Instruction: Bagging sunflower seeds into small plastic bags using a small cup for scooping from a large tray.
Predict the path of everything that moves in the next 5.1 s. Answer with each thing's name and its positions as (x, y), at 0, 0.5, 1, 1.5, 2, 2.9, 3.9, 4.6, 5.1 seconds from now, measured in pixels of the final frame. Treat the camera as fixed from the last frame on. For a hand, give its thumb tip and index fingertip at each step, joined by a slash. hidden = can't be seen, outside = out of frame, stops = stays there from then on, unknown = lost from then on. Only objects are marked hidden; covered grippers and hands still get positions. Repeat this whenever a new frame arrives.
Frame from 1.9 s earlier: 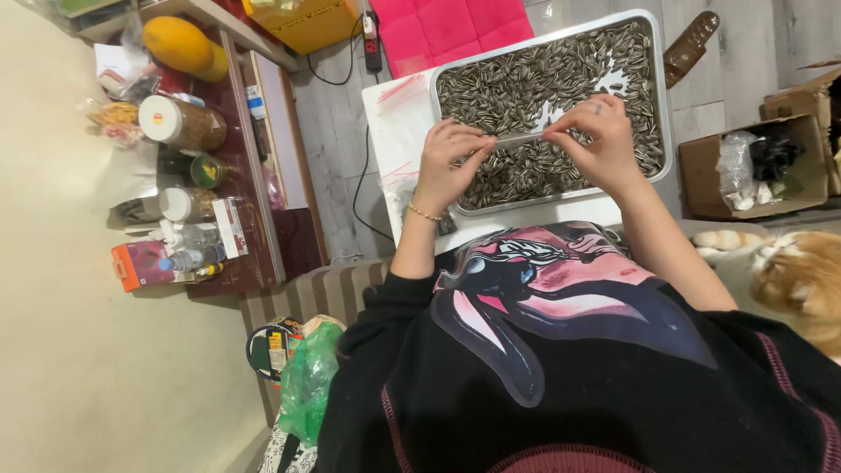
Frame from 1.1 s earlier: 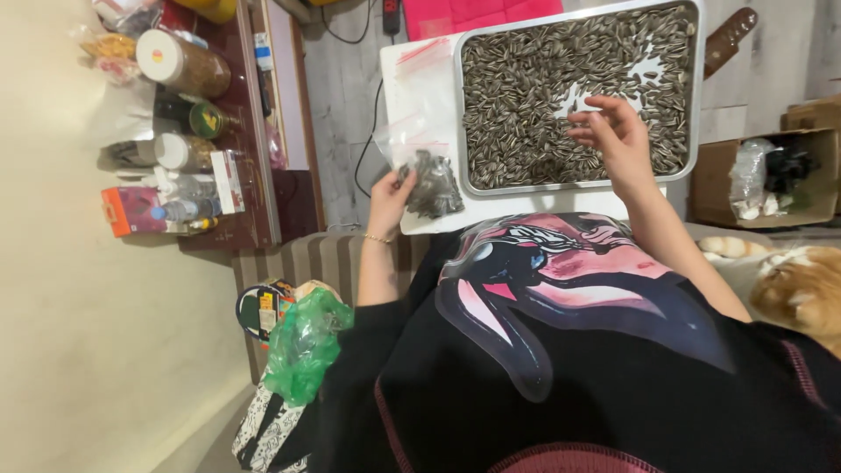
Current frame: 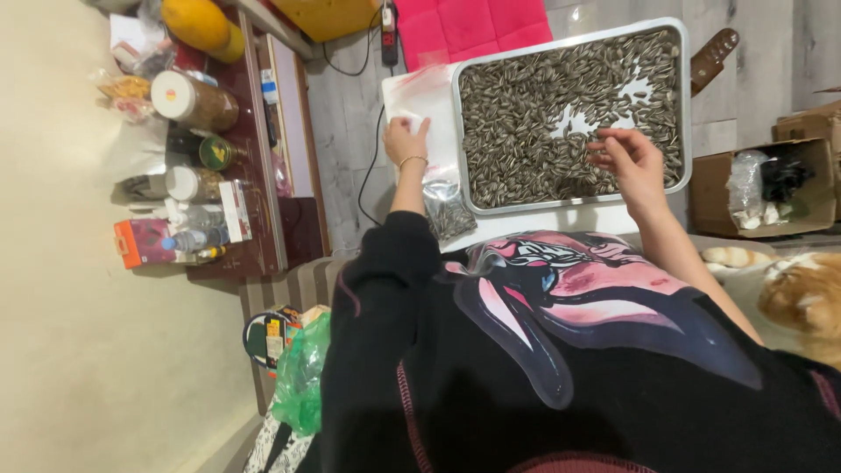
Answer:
small clear zip bag: (420, 105) (444, 133) (515, 183) (524, 180) (528, 182) (522, 156) (463, 170) (479, 170) (495, 164)
left hand: (431, 120)/(409, 121) (445, 144)/(451, 129) (510, 180)/(507, 171) (513, 166)/(510, 165) (514, 170)/(510, 169) (499, 156)/(488, 116) (487, 181)/(454, 143) (499, 185)/(474, 141) (515, 179)/(492, 133)
right hand: (609, 137)/(601, 129) (579, 154)/(586, 127) (548, 186)/(547, 164) (559, 159)/(568, 143) (553, 165)/(560, 156) (558, 168)/(560, 162) (466, 119)/(465, 84) (567, 122)/(586, 97) (568, 115)/(562, 108)

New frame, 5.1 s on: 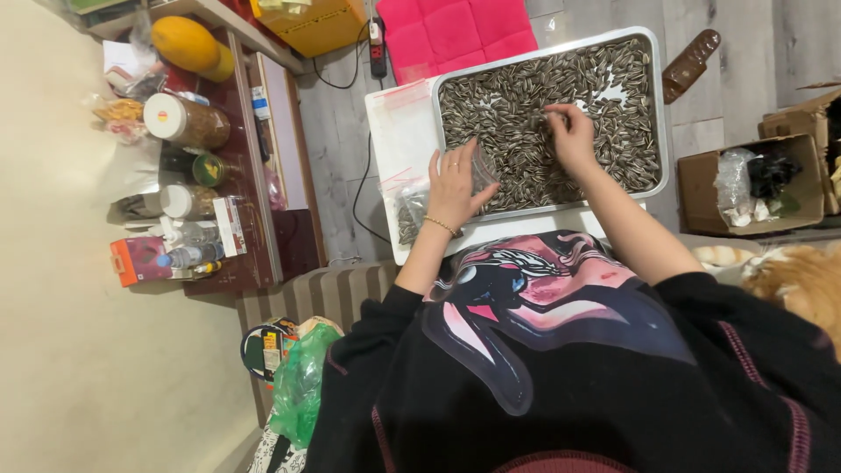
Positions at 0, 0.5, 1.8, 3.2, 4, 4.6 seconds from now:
small clear zip bag: (478, 169) (502, 160) (498, 151) (514, 158) (490, 148) (503, 154)
left hand: (499, 183)/(474, 139) (520, 178)/(499, 130) (520, 168)/(490, 121) (533, 177)/(508, 131) (512, 167)/(478, 120) (523, 171)/(497, 124)
right hand: (550, 118)/(543, 112) (572, 103)/(567, 116) (529, 144)/(538, 113) (532, 90)/(519, 123) (532, 137)/(532, 123) (566, 80)/(571, 113)

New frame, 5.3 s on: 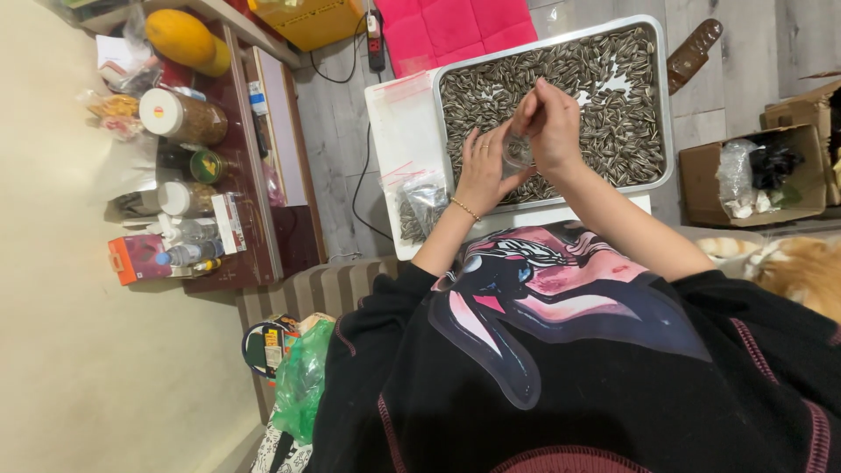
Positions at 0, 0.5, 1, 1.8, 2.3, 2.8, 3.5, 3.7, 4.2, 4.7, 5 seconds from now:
small clear zip bag: (516, 154) (502, 161) (481, 149) (507, 137) (528, 148) (522, 155) (515, 143) (514, 140) (516, 145) (519, 157) (518, 152)
left hand: (536, 171)/(510, 122) (473, 120)/(505, 89) (432, 102)/(474, 73) (529, 157)/(486, 104) (549, 167)/(510, 107) (505, 128)/(499, 77) (503, 129)/(502, 118) (508, 141)/(511, 134) (498, 144)/(498, 140) (517, 155)/(518, 154) (514, 154)/(521, 145)
right hand: (537, 81)/(526, 114) (540, 87)/(491, 119) (513, 122)/(505, 111) (572, 87)/(575, 115) (551, 81)/(528, 116) (553, 113)/(493, 130) (521, 136)/(514, 127) (520, 132)/(522, 121) (533, 138)/(535, 134) (522, 153)/(526, 150) (527, 147)/(534, 146)

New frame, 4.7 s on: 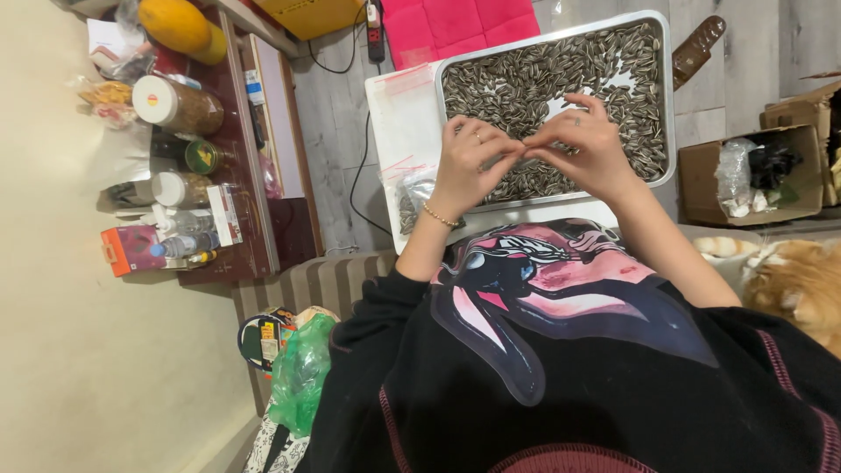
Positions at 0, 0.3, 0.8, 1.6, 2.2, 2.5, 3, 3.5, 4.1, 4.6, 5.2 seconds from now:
small clear zip bag: (523, 154) (522, 150) (491, 176) (425, 198) stops
small clear zip bag: hidden hidden hidden hidden (394, 117) (380, 118) (474, 123) (506, 165) (506, 166) (511, 174) (516, 171)
left hand: (520, 151)/(521, 150) (517, 151)/(524, 141) (487, 173)/(492, 163) (400, 144)/(380, 134) (414, 142)/(384, 128) (403, 145)/(366, 131) (443, 134)/(449, 123) (487, 163)/(484, 144) (486, 160)/(479, 132) (494, 166)/(488, 139) (498, 162)/(493, 135)
right hand: (525, 149)/(530, 146) (531, 143)/(537, 142) (519, 156)/(526, 157) (582, 111)/(571, 112) (589, 126)/(581, 126) (578, 125)/(571, 122) (561, 148)/(565, 120) (537, 170)/(544, 131) (540, 161)/(542, 135) (545, 153)/(544, 166) (547, 157)/(554, 143)

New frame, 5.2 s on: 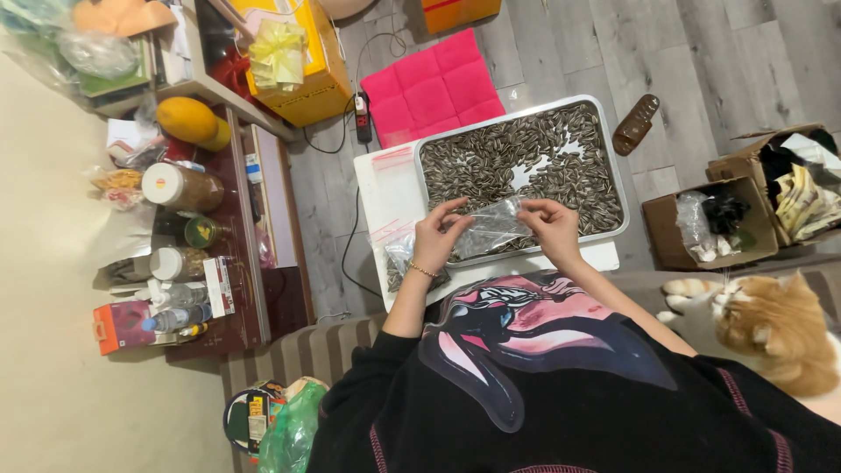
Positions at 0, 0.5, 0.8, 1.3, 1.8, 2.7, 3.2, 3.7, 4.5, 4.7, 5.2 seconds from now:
small clear zip bag: (490, 227) (491, 231) (489, 216) (476, 205) (452, 218) (488, 233) stops
left hand: (473, 220)/(467, 197) (478, 227)/(472, 205) (459, 217)/(449, 193) (465, 209)/(442, 177) (496, 246)/(504, 198) (509, 251)/(492, 198) stops
right hand: (516, 213)/(520, 202) (510, 229)/(510, 221) (520, 219)/(517, 212) (517, 211)/(505, 208) (504, 230)/(491, 223) (497, 220)/(487, 216) (498, 226)/(505, 218) (497, 232)/(489, 222) stops

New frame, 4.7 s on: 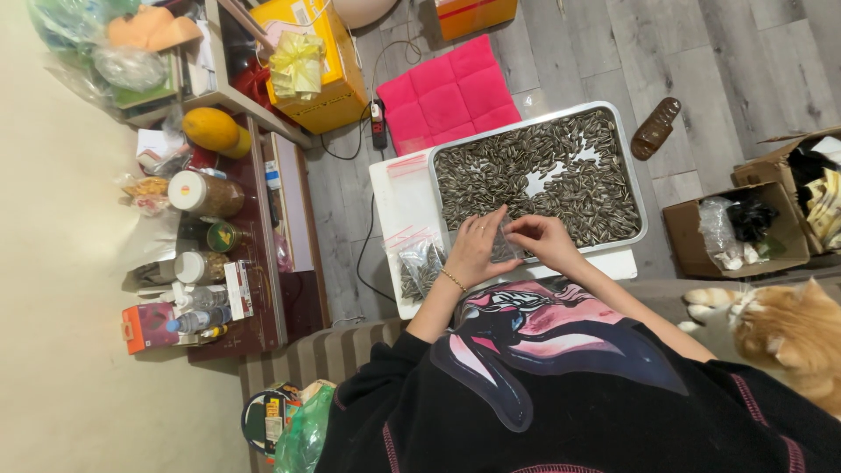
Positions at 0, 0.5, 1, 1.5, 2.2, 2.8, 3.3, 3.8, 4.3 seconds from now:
small clear zip bag: (503, 243) (502, 242) (504, 241) (505, 239) (478, 228) (471, 228) (480, 228) (481, 227) (490, 203)
left hand: (518, 263)/(507, 207) (519, 264)/(509, 207) (517, 264)/(510, 207) (513, 263)/(512, 208) (496, 243)/(474, 198) (490, 241)/(465, 197) (500, 242)/(476, 197) (502, 241)/(478, 196) (517, 225)/(485, 172)
right hand: (507, 236)/(503, 227) (505, 241)/(503, 227) (503, 243)/(502, 226) (504, 247)/(504, 223) (515, 215)/(529, 183) (532, 177)/(523, 178) (539, 181)/(549, 197) (541, 180)/(555, 198) (551, 136)/(554, 169)

